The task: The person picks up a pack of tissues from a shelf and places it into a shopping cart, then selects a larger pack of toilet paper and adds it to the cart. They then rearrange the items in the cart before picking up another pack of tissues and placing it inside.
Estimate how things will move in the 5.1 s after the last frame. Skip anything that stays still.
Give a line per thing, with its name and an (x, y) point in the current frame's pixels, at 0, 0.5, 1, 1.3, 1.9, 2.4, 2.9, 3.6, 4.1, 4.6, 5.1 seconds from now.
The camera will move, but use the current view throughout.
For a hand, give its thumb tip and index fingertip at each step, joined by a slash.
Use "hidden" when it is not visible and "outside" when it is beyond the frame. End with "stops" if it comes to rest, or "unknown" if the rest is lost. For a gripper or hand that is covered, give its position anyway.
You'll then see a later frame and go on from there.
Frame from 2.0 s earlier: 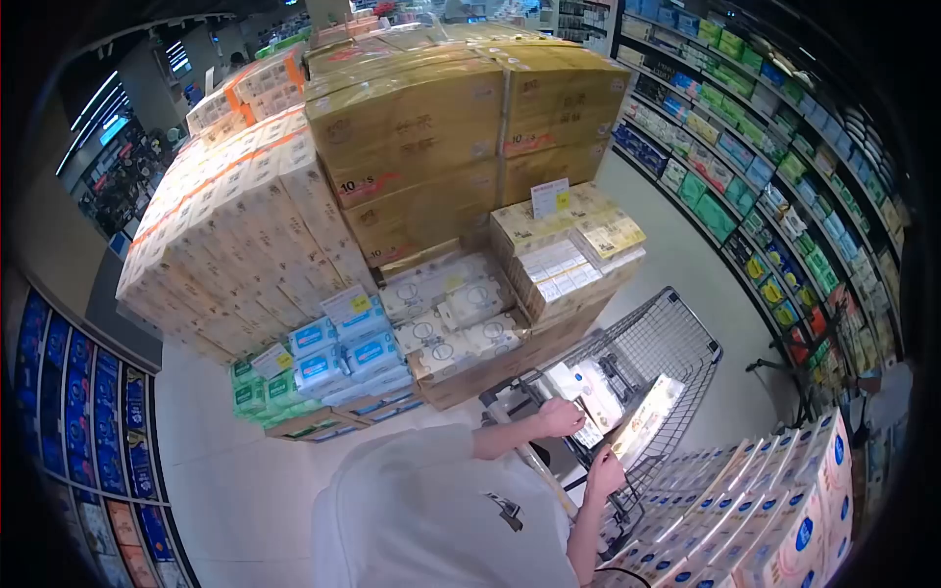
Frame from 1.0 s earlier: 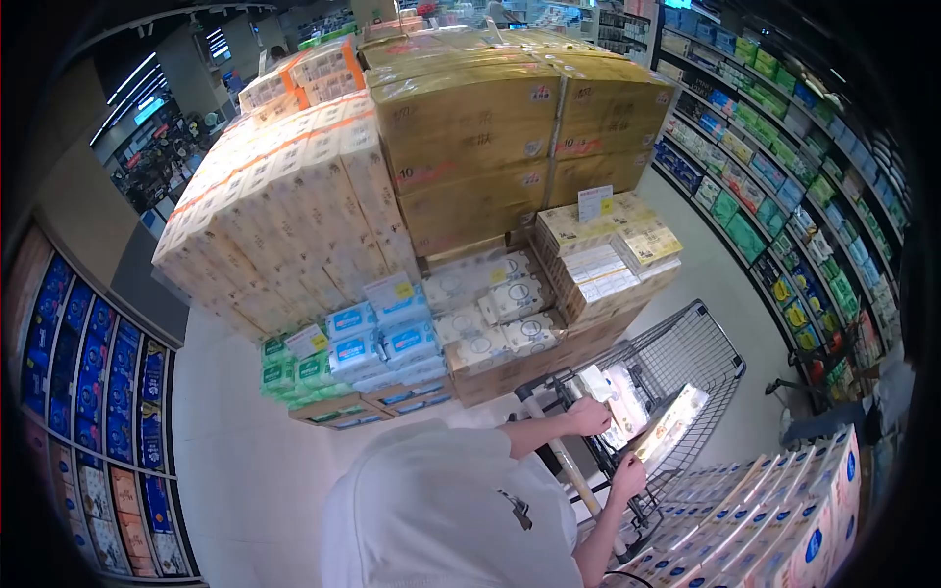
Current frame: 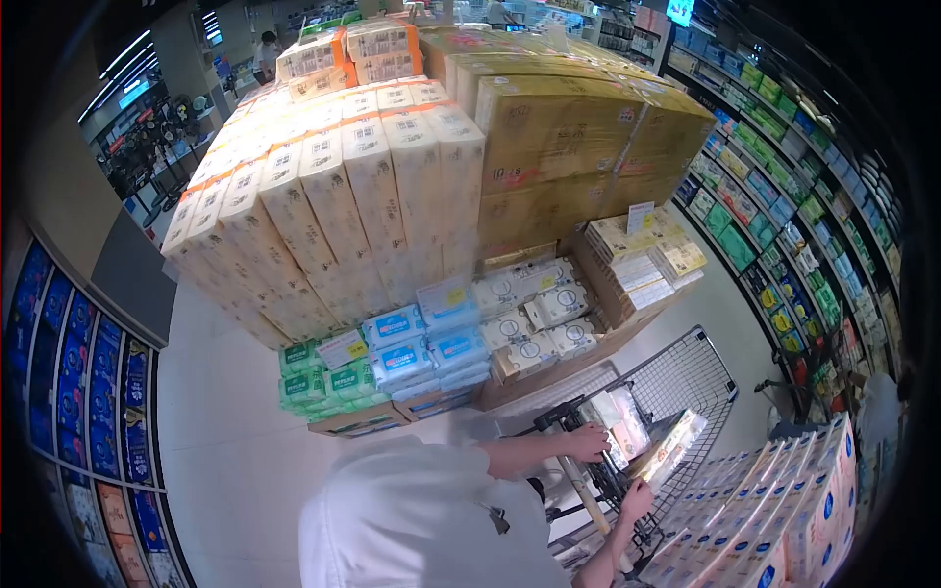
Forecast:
metal shopping cart: (650, 423) (601, 449) (546, 490) (506, 513) (418, 523) (355, 516) (303, 512) (241, 486) (222, 459) (211, 422) (203, 391)
large blue and yellow cartoon tissue pack: (669, 450) (616, 485) (548, 533) (498, 554) (400, 560) (338, 553) (281, 538) (217, 504) (195, 471) (186, 427) (179, 392)
left hand: (597, 461)/(603, 451) (526, 484)/(538, 475) (448, 511)/(460, 502) (400, 522)/(416, 514) (320, 523)/(334, 519) (270, 505)/(281, 504) (232, 484)/(240, 485) (194, 443)/(202, 446) (184, 411)/(190, 414) (184, 374)/(188, 379) (188, 342)/(191, 348)
right hand: (640, 476)/(637, 482) (574, 511)/(572, 514) (497, 539)/(495, 540) (448, 555)/(449, 556) (359, 562)/(362, 564) (300, 548)/(301, 550) (248, 527)/(249, 528) (199, 485)/(202, 488) (182, 450)/(185, 452) (172, 406)/(176, 406) (174, 368)/(178, 371)

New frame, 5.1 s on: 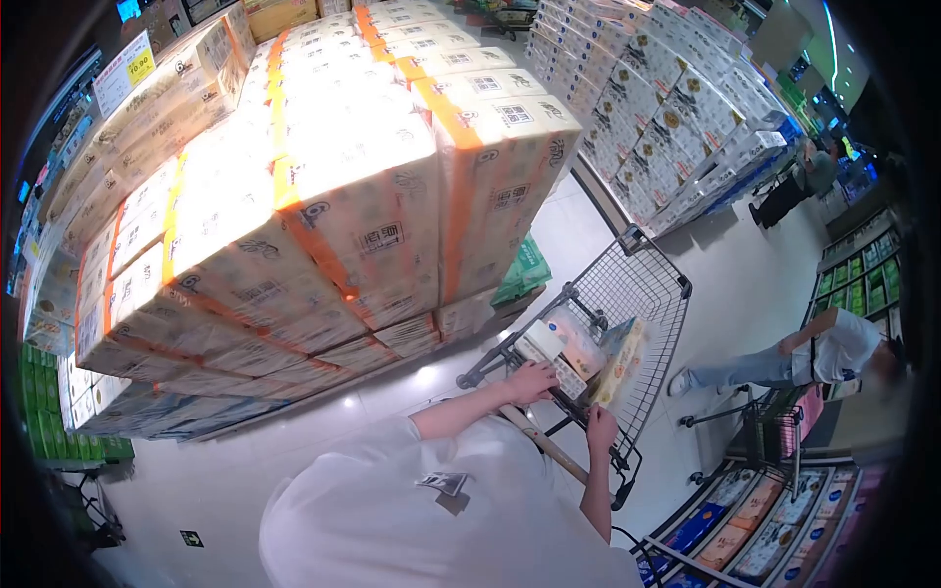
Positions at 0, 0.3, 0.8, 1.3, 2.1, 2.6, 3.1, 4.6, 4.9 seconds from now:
cream tissue pack with orange stripe: (507, 165) (507, 165) (507, 165) (507, 165) (540, 249) (546, 324) (562, 346) (615, 312) (612, 316)
large blue and yellow cartoon tissue pack: (620, 365) (612, 372) (611, 351) (637, 330) stops
left hand: (547, 400)/(554, 388) (532, 402)/(537, 390) (533, 390)/(538, 377) (514, 290)/(526, 289) (480, 244)/(504, 236) (478, 288)/(504, 288) (470, 302)/(502, 307) (612, 279)/(593, 245) (611, 300)/(598, 288)
right hand: (596, 404)/(589, 413) (581, 408)/(575, 417) (587, 381)/(591, 384) (513, 168)/(522, 124) (644, 278)/(633, 263) (638, 361)/(614, 344) (640, 388)/(620, 370) (654, 342)/(634, 334) (642, 336)/(629, 330)

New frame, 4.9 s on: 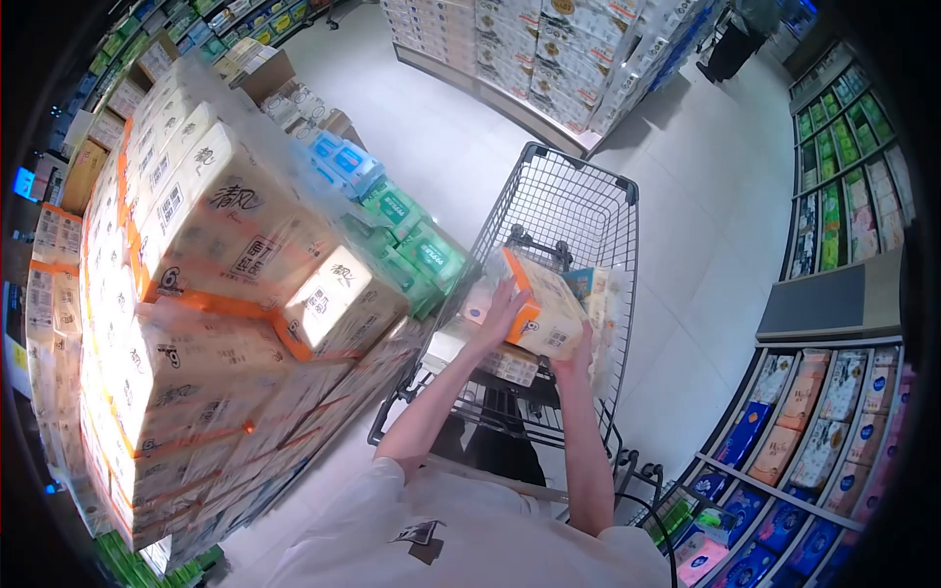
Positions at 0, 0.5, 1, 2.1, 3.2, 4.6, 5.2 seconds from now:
metal shopping cart: (547, 279) (547, 279) (556, 261) (555, 178) (513, 117) (452, 65) (420, 53)
cream tissue pack with orange stripe: (544, 306) (536, 288) (551, 255) (556, 163) (502, 91) (452, 32) (414, 20)
large blue and yellow cartoon tissue pack: (597, 316) (597, 316) (605, 299) (610, 185) (561, 98) (493, 34) (454, 19)
left hand: (529, 298)/(514, 276) (524, 330)/(515, 308) (504, 359)/(500, 345) (550, 245)/(540, 254) (530, 144)/(526, 155) (481, 68)/(478, 78) (438, 50)/(438, 58)
right hand: (590, 322)/(574, 311) (541, 348)/(542, 347) (586, 381)/(590, 388) (632, 250)/(631, 261) (603, 137)/(603, 146) (529, 52)/(534, 60) (485, 33)/(490, 39)

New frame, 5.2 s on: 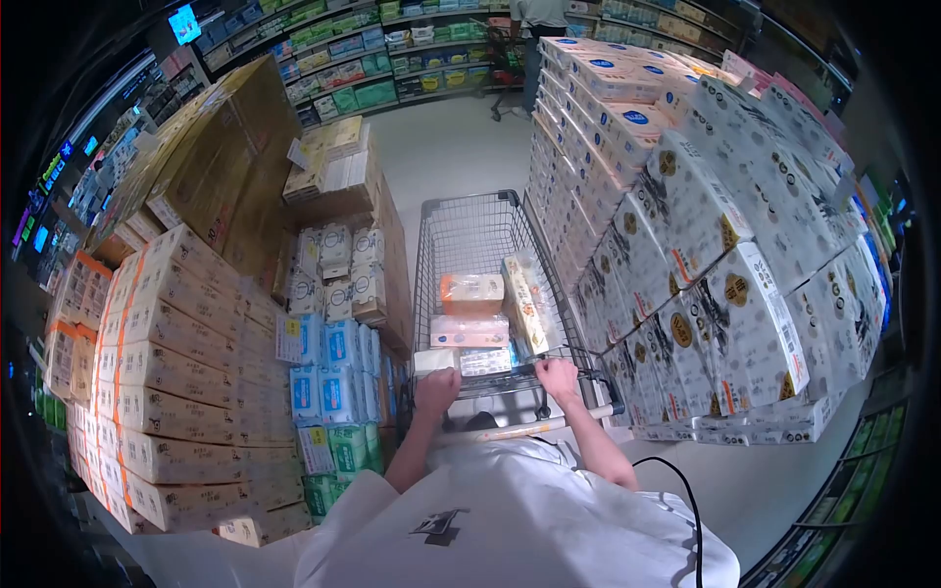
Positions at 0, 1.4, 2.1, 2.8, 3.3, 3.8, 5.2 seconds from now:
metal shopping cart: (485, 297) (464, 179) (452, 137) (423, 110) (415, 93) (406, 79) (347, 84)
cream tissue pack with orange stripe: (472, 293) (457, 181) (443, 139) (419, 111) (410, 95) (401, 82) (345, 86)
large blue and yellow cartoon tissue pack: (529, 304) (503, 182) (483, 137) (455, 104) (442, 88) (430, 73) (367, 72)
left hand: (456, 373)/(451, 381) (452, 235)/(448, 242) (441, 179)/(439, 187) (425, 135)/(423, 141) (419, 113)/(419, 120) (415, 94)/(416, 101) (367, 90)/(366, 94)
right hand: (538, 363)/(542, 367) (518, 227)/(522, 236) (498, 168)/(504, 176) (474, 129)/(478, 135) (462, 105)/(466, 111) (449, 86)/(452, 90) (386, 79)/(390, 82)

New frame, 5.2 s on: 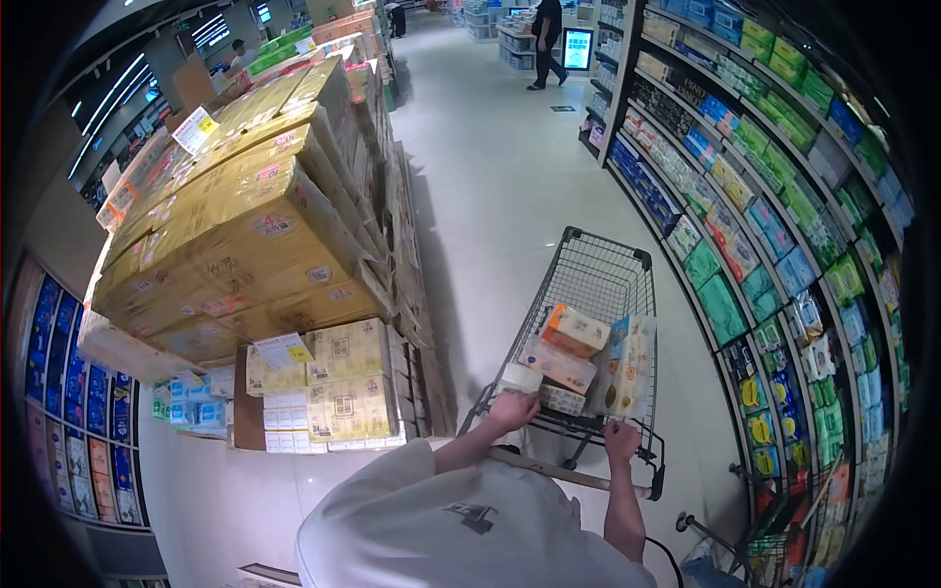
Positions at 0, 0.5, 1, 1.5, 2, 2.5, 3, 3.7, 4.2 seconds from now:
metal shopping cart: (585, 332) (577, 282) (564, 234) (548, 199) (529, 176) (510, 154) (489, 136) (474, 121) (471, 109)
cream tissue pack with orange stripe: (576, 331) (568, 280) (557, 234) (541, 199) (523, 178) (503, 156) (484, 140) (470, 123) (465, 111)
large blue and yellow cartoon tissue pack: (629, 367) (621, 304) (605, 246) (586, 206) (568, 180) (546, 158) (525, 138) (506, 121) (498, 109)
left hand: (538, 404)/(532, 400) (544, 348)/(537, 351) (544, 294)/(537, 302) (537, 254)/(531, 263) (524, 226)/(519, 235) (505, 198)/(502, 208) (488, 169)/(486, 180) (474, 145)/(472, 154) (467, 133)/(465, 141)
right hand: (612, 420)/(606, 430) (616, 359)/(617, 370) (609, 296)/(611, 305) (596, 248)/(599, 257) (580, 217)/(583, 225) (558, 191)/(563, 198) (540, 167)/(542, 175) (522, 145)/(525, 153) (510, 131)/(514, 137)

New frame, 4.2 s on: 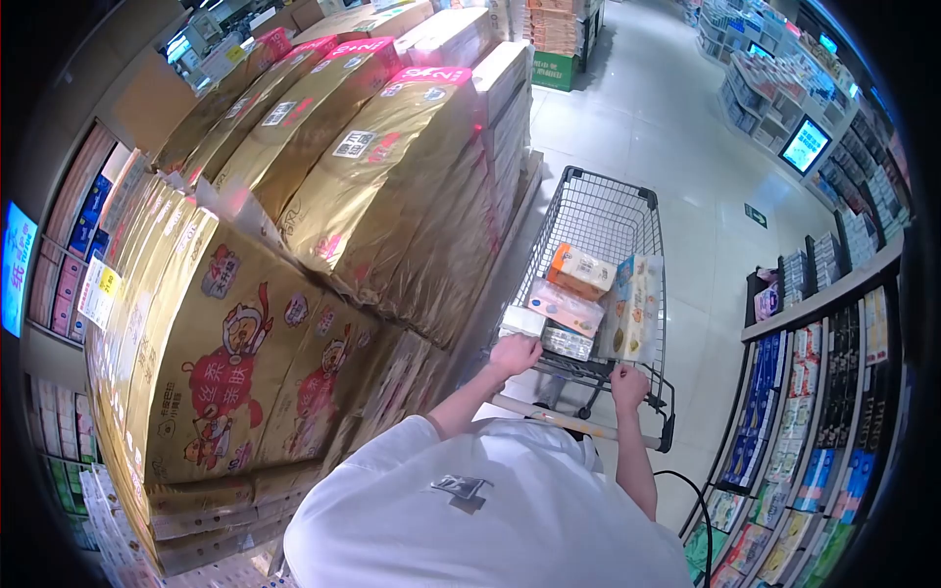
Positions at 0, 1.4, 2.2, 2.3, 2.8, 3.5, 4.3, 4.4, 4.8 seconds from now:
metal shopping cart: (594, 273) (624, 151) (629, 103) (629, 99) (632, 82) (635, 68) (628, 60) stops
cream tissue pack with orange stripe: (581, 272) (616, 145) (625, 97) (625, 93) (630, 76) (634, 62) (623, 55) stops
large blue and yellow cartoon tissue pack: (637, 309) (653, 188) (659, 137) (659, 132) (657, 112) (652, 120) (641, 118) (642, 114) (648, 91)
left hand: (539, 345)/(532, 349) (582, 209)/(574, 217) (605, 152)/(599, 159) (606, 147)/(600, 153) (610, 126)/(605, 132) (607, 116)/(602, 120) (602, 109)/(598, 111) (605, 107)/(603, 108) (624, 99)/(622, 102)
right hand: (620, 366)/(619, 374) (644, 236)/(643, 248) (658, 173)/(656, 185) (658, 166)/(657, 177) (656, 145)/(656, 154) (654, 124)/(663, 116) (647, 117)/(649, 124) (648, 113)/(649, 120) (654, 82)/(654, 90)

